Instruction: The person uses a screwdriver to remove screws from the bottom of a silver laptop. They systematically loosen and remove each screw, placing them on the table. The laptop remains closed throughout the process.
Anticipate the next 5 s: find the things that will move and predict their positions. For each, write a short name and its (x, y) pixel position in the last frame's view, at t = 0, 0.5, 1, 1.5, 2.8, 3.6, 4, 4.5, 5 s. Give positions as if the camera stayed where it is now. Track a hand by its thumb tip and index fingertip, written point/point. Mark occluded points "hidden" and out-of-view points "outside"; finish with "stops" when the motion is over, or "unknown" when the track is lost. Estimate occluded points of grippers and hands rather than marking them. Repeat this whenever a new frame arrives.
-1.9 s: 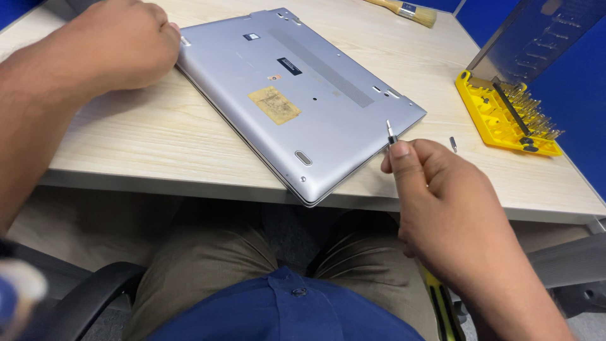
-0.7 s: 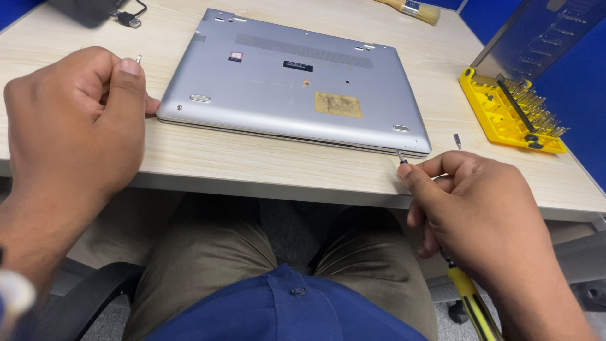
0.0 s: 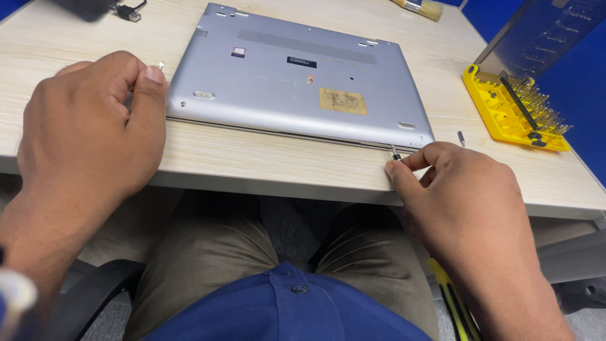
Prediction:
silver laptop: (301, 77) (302, 76) (303, 76) (304, 76) (308, 70) (305, 68) (306, 69) (307, 68) (315, 71)
yellow and black screwdriver: (437, 268) (437, 261) (427, 265) (434, 260) (431, 231) (411, 242) (411, 235) (396, 239) (405, 231)
thin metal pry tool: (161, 65) (165, 69) (169, 72) (158, 54) (171, 66) (170, 65) (172, 69) (173, 65) hidden
left hand: (155, 75)/(139, 107) (159, 76)/(142, 113) (160, 78)/(144, 116) (149, 60)/(148, 104) (160, 76)/(158, 112) (161, 75)/(163, 111) (164, 79)/(164, 115) (163, 74)/(165, 114) outside/(218, 7)
right hand: (392, 167)/(412, 176) (390, 159)/(400, 183) (375, 165)/(393, 171) (383, 162)/(402, 171) (376, 140)/(389, 169) (353, 150)/(380, 156) (349, 143)/(377, 153) (335, 140)/(362, 154) (341, 140)/(366, 151)

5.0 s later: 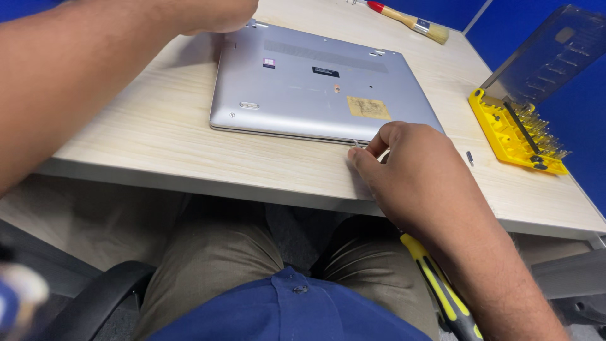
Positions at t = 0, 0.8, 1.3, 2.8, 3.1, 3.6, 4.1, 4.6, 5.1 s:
silver laptop: (325, 84) (323, 85) (326, 85) (316, 91) (317, 95) (320, 103) (319, 104) (322, 106) (323, 108)
yellow and black screwdriver: (411, 244) (404, 254) (405, 246) (429, 201) (383, 173) (545, 273) (548, 263) (568, 312) (446, 298)
thin metal pry tool: hidden hidden hidden (218, 12) (207, 50) (204, 58) (202, 57) stops
left hand: outside/(235, 20) (258, 4)/(268, 30) (256, 2)/(266, 26) (215, 10)/(217, 41) (204, 54)/(185, 79) (199, 65)/(183, 89) (197, 64)/(186, 83) (192, 59)/(189, 84) (194, 61)/(184, 91)
right hand: (351, 154)/(374, 165) (355, 147)/(371, 172) (352, 148)/(370, 172) (427, 100)/(409, 136) (395, 181)/(397, 185) (391, 194)/(395, 183) (389, 191)/(395, 186) (399, 202)/(403, 192) (416, 181)/(401, 191)

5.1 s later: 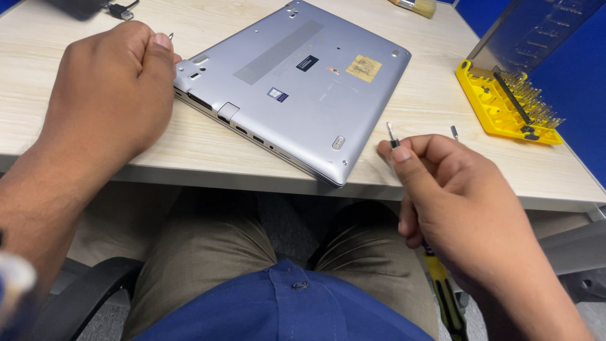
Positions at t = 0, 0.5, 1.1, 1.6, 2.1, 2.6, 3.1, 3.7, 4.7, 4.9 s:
silver laptop: (303, 83) (288, 70) stops
yellow and black screwdriver: (434, 265) (422, 200) (405, 155) (416, 151) (409, 149) (401, 146) (395, 141) (568, 278) (572, 281) (575, 277)
thin metal pry tool: (170, 37) (165, 35) (174, 49) (183, 58) (229, 82) (221, 76) (224, 80) stops
left hand: (164, 39)/(160, 73) (160, 39)/(157, 83) (166, 52)/(170, 101) (177, 63)/(173, 109) (220, 89)/(215, 110) (215, 82)/(208, 117) (218, 85)/(198, 130) (219, 82)/(197, 128) (221, 85)/(206, 128) (221, 85)/(203, 129)
right hand: (399, 151)/(387, 164) (396, 114)/(385, 127) (411, 169)/(428, 170) (420, 164)/(437, 163) (412, 163)/(431, 163) (404, 158)/(425, 160) (400, 150)/(420, 164) (390, 162)/(411, 166) (394, 157)/(414, 159) (393, 156)/(413, 158)

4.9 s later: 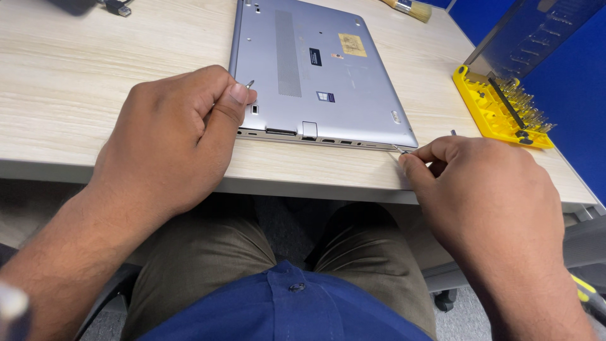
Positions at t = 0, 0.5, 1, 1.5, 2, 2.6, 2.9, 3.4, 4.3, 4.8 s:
yellow and black screwdriver: (580, 286) (570, 277) (564, 276) (552, 254) (571, 257) (545, 246) (539, 242) (553, 246) (531, 258) (372, 125)
thin metal pry tool: (250, 84) (257, 87) (266, 96) (268, 101) (271, 100) (270, 102) (272, 104) (266, 95) (242, 75) (256, 76)
left hand: (245, 91)/(223, 134) (251, 92)/(228, 133) (259, 101)/(231, 139) (259, 105)/(231, 142) (262, 104)/(236, 138) (262, 104)/(242, 133) (264, 105)/(241, 135) (254, 98)/(247, 115) (233, 78)/(234, 102) (244, 83)/(244, 94)
right hand: (408, 165)/(424, 167) (407, 162)/(427, 165) (408, 155)/(427, 161) (402, 150)/(416, 149) (407, 138)/(417, 143) (394, 136)/(406, 134) (391, 135)/(405, 137) (391, 134)/(410, 138) (373, 133)/(390, 137) (376, 131)/(391, 140)

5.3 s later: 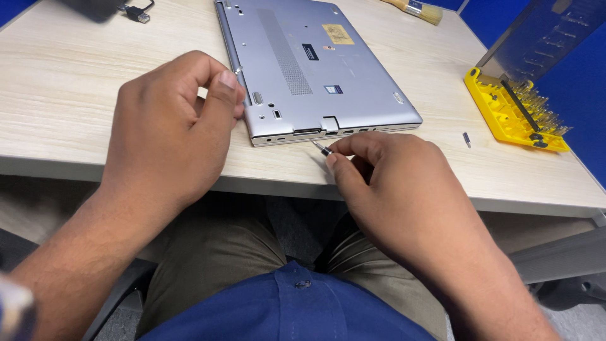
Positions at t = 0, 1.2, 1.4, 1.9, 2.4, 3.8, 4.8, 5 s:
silver laptop: (314, 70) (322, 72) (322, 71) (322, 72) (322, 71) (292, 73) stops
yellow and black screwdriver: (326, 152) (327, 151) (326, 150) (322, 153) (320, 154) (465, 218) (407, 134) (381, 136)
thin metal pry tool: (237, 71) (266, 100) (270, 106) (272, 103) (274, 91) (174, 67) stops
left hand: (229, 76)/(232, 102) (255, 99)/(258, 127) (260, 105)/(260, 132) (286, 117)/(263, 131) (290, 146)/(260, 111) (180, 106)/(157, 80) (158, 98)/(151, 69) (160, 99)/(153, 72)
right hand: (337, 158)/(343, 157) (332, 160)/(337, 159) (331, 160)/(337, 156) (327, 163)/(336, 163) (326, 164)/(337, 166) (445, 116)/(432, 130) (366, 151)/(385, 138) (343, 151)/(358, 129)

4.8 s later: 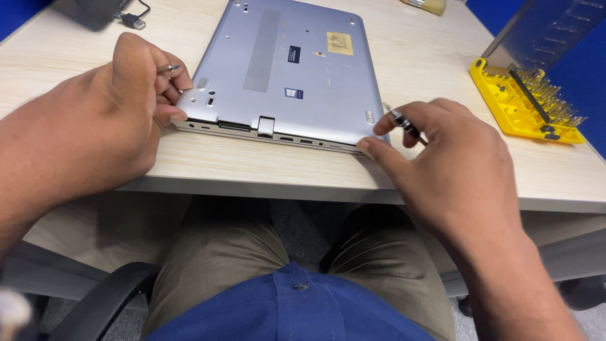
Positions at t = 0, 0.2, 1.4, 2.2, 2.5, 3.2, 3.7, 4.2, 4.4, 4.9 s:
silver laptop: (288, 73) (286, 73) (287, 70) (282, 71) (270, 66) (292, 63) (295, 63) (317, 60) (336, 59) (288, 51)
yellow and black screwdriver: (409, 129) (381, 133) (453, 121) (428, 115) (388, 157) (501, 182) (489, 178) (490, 165) (490, 164) (497, 172)
thin metal pry tool: (167, 69) (167, 70) (174, 74) (157, 62) (111, 25) (260, 79) (279, 95) (306, 110) (327, 97) (351, 129)
left hand: (155, 102)/(145, 74) (156, 103)/(147, 76) (171, 105)/(152, 77) (162, 97)/(137, 67) (147, 69)/(110, 36) (287, 139)/(256, 89) (296, 143)/(280, 97) (308, 133)/(297, 99) (321, 133)/(318, 91) (336, 139)/(332, 120)
right hand: (365, 148)/(387, 134) (341, 149)/(357, 125) (343, 155)/(304, 118) (412, 142)/(414, 94) (393, 171)/(390, 151) (361, 152)/(364, 141) (359, 147)/(366, 142) (356, 162)/(350, 140) (357, 163)/(349, 139) (361, 160)/(364, 148)

